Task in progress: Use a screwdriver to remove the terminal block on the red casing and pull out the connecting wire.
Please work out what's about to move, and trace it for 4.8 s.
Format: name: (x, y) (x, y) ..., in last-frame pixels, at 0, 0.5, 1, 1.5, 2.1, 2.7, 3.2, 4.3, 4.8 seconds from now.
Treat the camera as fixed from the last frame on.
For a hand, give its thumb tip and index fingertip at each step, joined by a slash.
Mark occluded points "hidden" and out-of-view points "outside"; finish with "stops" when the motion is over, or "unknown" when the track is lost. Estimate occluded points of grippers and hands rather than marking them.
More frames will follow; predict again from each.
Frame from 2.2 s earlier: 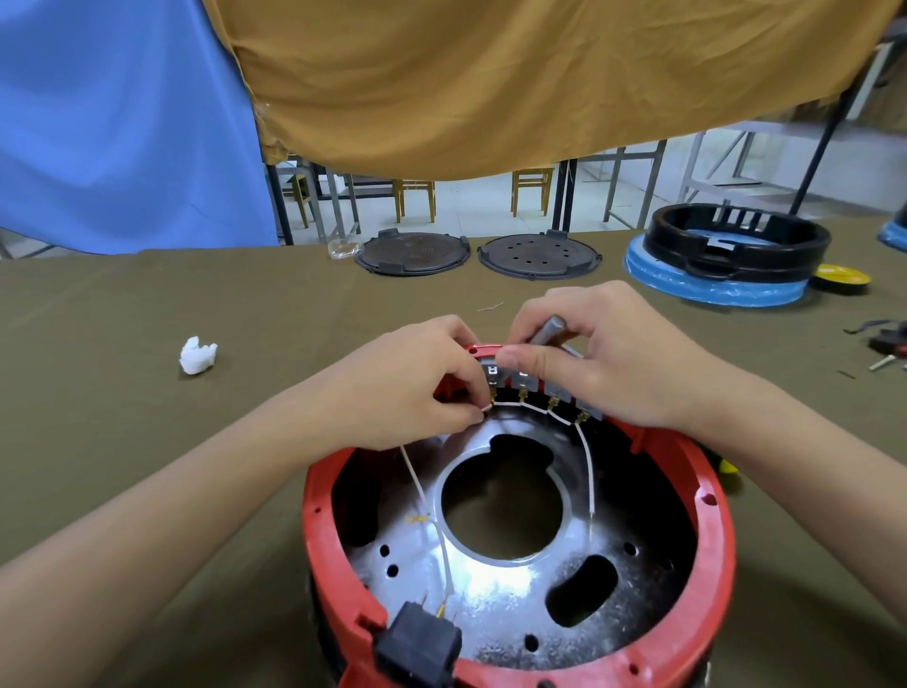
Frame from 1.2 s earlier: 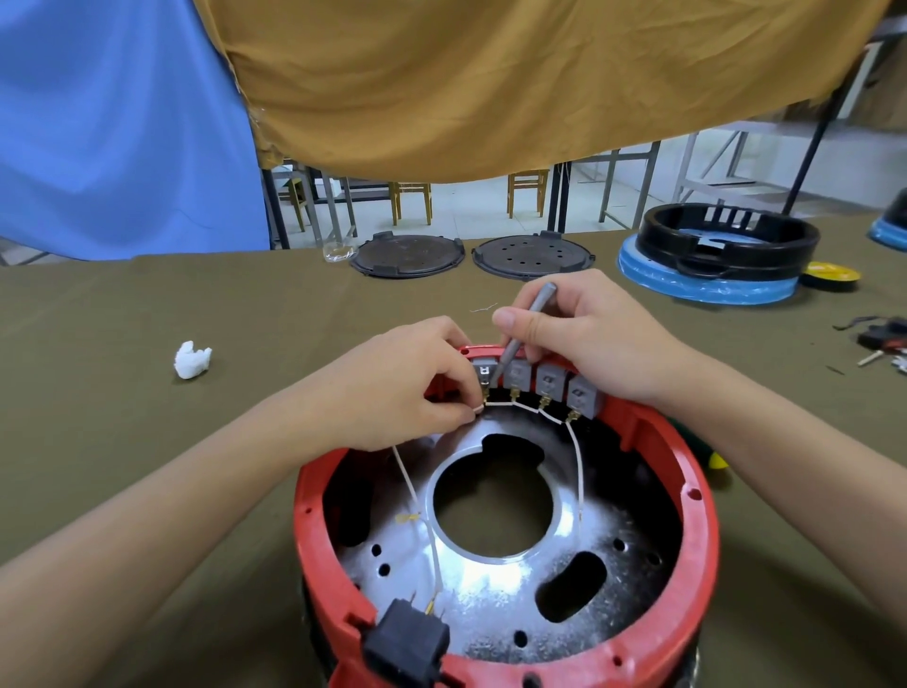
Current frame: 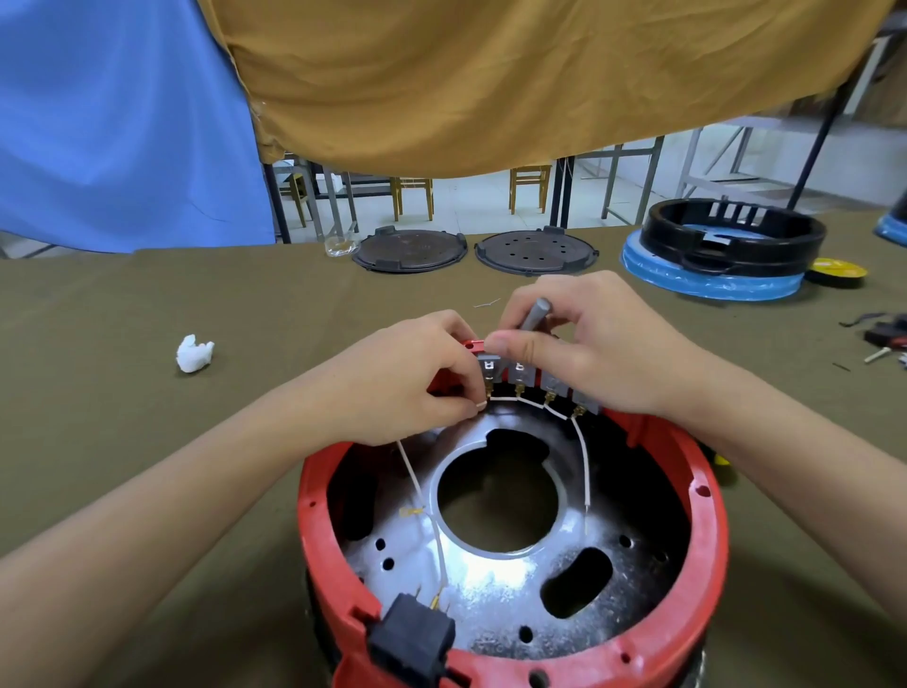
right hand: (485, 339)/(506, 355) (493, 318)/(510, 343) (507, 311)/(512, 340) (503, 326)/(513, 344) (504, 305)/(508, 343) (487, 310)/(502, 335) (493, 315)/(505, 338) (498, 299)/(506, 337) (514, 289)/(520, 323)

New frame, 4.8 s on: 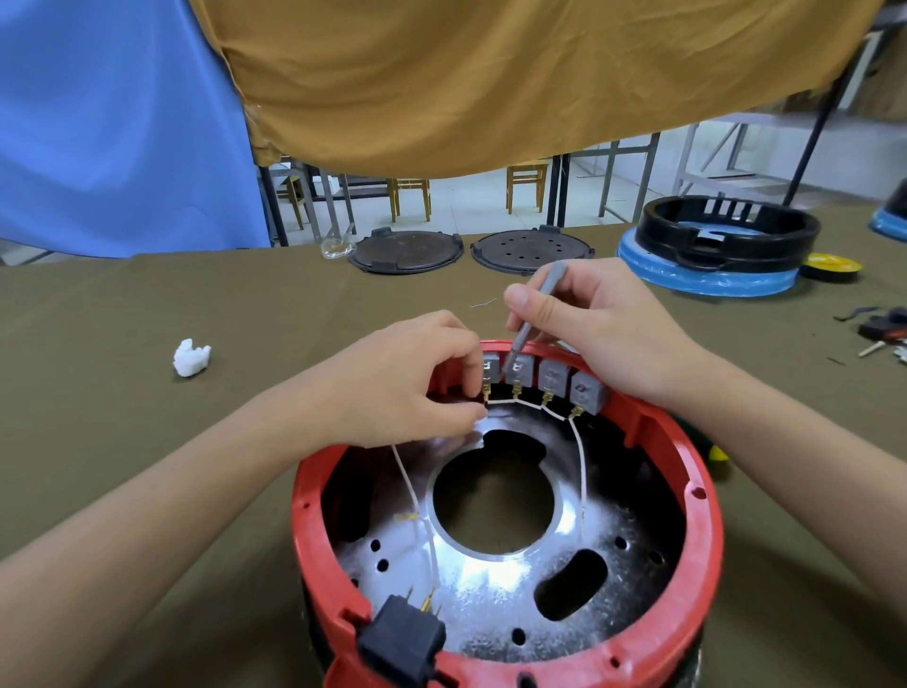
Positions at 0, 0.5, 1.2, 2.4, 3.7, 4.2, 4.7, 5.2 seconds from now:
small gray metal screwdriver: (533, 316) (541, 313) (518, 339) (519, 329) (521, 330) (518, 338) (520, 331) (520, 338)
left hand: (484, 413)/(478, 398) (479, 412)/(499, 412) (472, 403)/(470, 403) (479, 407)/(483, 411) (485, 412)/(486, 415) stops
right hand: (507, 289)/(514, 323) (507, 283)/(523, 322) (491, 322)/(505, 347) (486, 307)/(505, 336) (489, 310)/(506, 342) (486, 315)/(504, 346) (492, 304)/(505, 336) (490, 301)/(508, 343)

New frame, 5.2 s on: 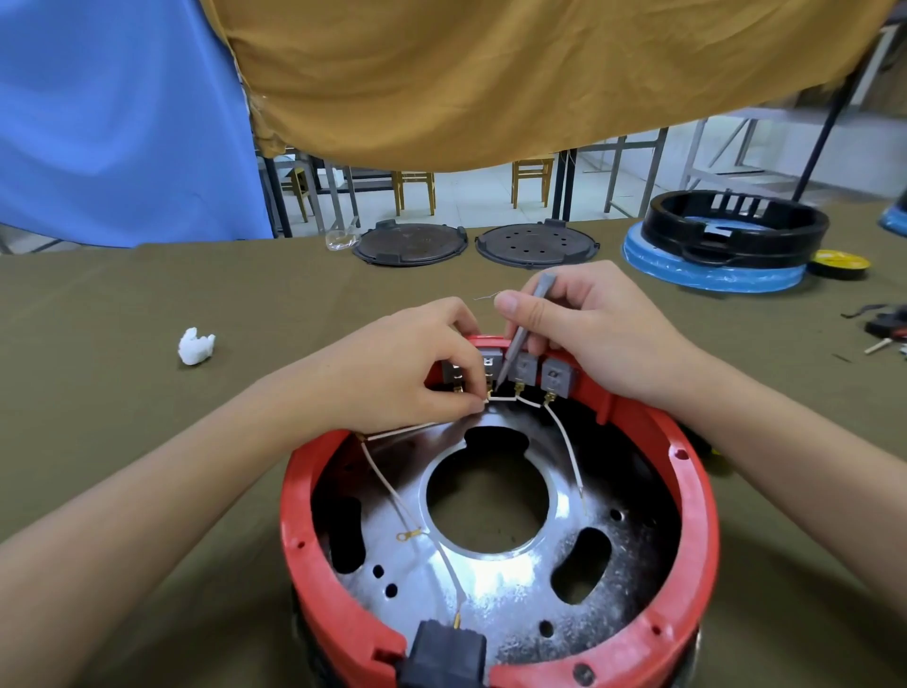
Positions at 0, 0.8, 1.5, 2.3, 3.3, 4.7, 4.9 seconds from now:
left hand: (490, 406)/(491, 412) (492, 409)/(484, 409) (488, 407)/(507, 395) (484, 399)/(478, 397) (491, 402)/(486, 401) stops
right hand: (494, 291)/(512, 334) (494, 294)/(507, 332) (511, 272)/(525, 320) (502, 303)/(521, 339) (493, 311)/(512, 343) stops

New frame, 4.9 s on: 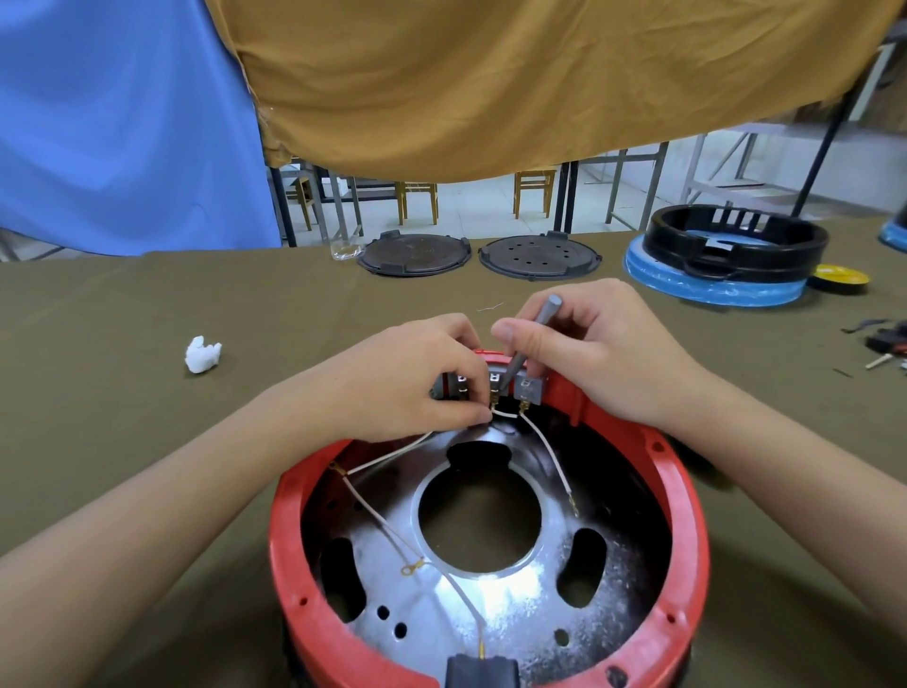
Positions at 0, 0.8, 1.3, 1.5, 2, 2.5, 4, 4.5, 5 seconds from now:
small gray metal screwdriver: (527, 343) (527, 338) (524, 343) (524, 340) (530, 340) (529, 341) (523, 349) (554, 324) (534, 351)
left hand: (495, 417)/(491, 418) (494, 417)/(494, 416) (492, 416)/(495, 414) (493, 415)/(495, 416) (493, 415)/(496, 415) (496, 416)/(496, 418) (494, 418)/(494, 420) (481, 406)/(469, 399) (492, 413)/(503, 416)
right hand: (495, 322)/(514, 356) (497, 315)/(515, 351) (490, 331)/(508, 358) (493, 315)/(515, 353) (487, 342)/(504, 363) (497, 321)/(516, 355) (491, 322)/(512, 360) (532, 289)/(538, 326) (498, 344)/(511, 365)

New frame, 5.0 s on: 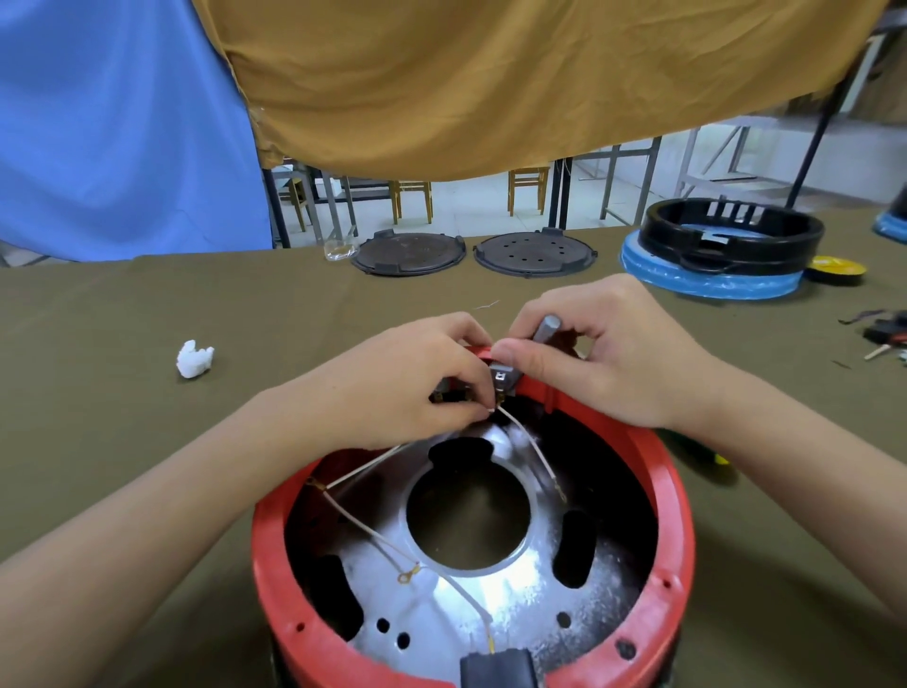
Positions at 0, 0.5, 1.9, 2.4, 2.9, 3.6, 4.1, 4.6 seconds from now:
small gray metal screwdriver: (531, 349) (533, 344) (515, 349) (502, 333) (499, 342) (503, 340) (501, 335) (520, 325)
left hand: (490, 413)/(501, 416) (492, 412)/(501, 416) (472, 422)/(462, 421) stops
right hand: (495, 343)/(508, 364) (499, 326)/(513, 357) (490, 342)/(495, 357) (472, 307)/(493, 345) (469, 325)/(483, 354) (479, 304)/(498, 345) (475, 307)/(494, 346) (492, 293)/(497, 328)

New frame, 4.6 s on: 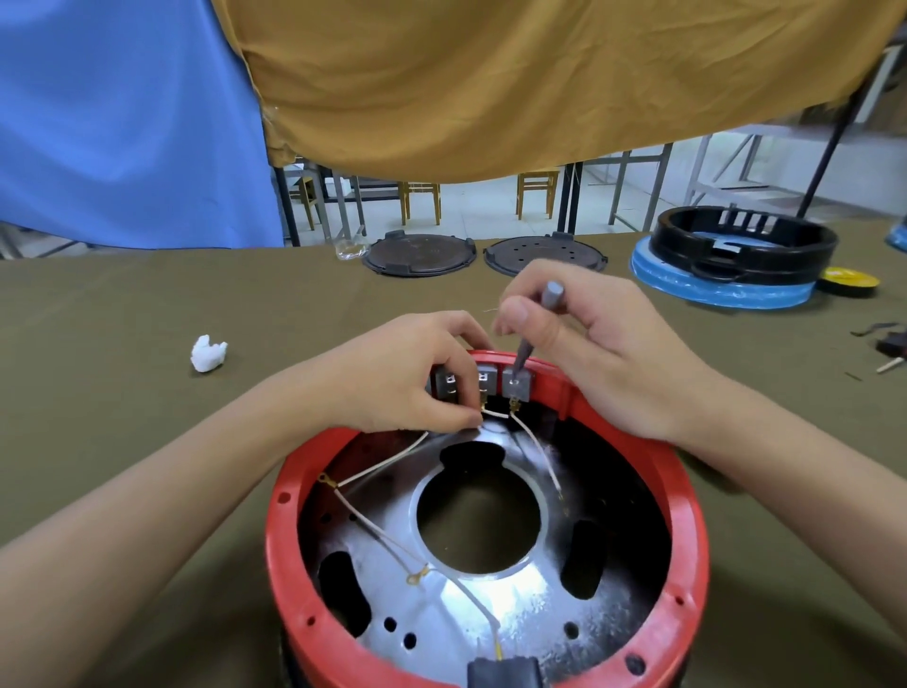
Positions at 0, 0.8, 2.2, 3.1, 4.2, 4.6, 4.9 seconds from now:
small gray metal screwdriver: (534, 329) (521, 405) (513, 390) (569, 328) (520, 340) (520, 349) (511, 349)
right hand: (508, 297)/(511, 331) (496, 401)/(499, 412) (492, 408)/(505, 427) (536, 268)/(563, 331) (493, 298)/(512, 353) (485, 300)/(538, 352) (465, 313)/(530, 352)

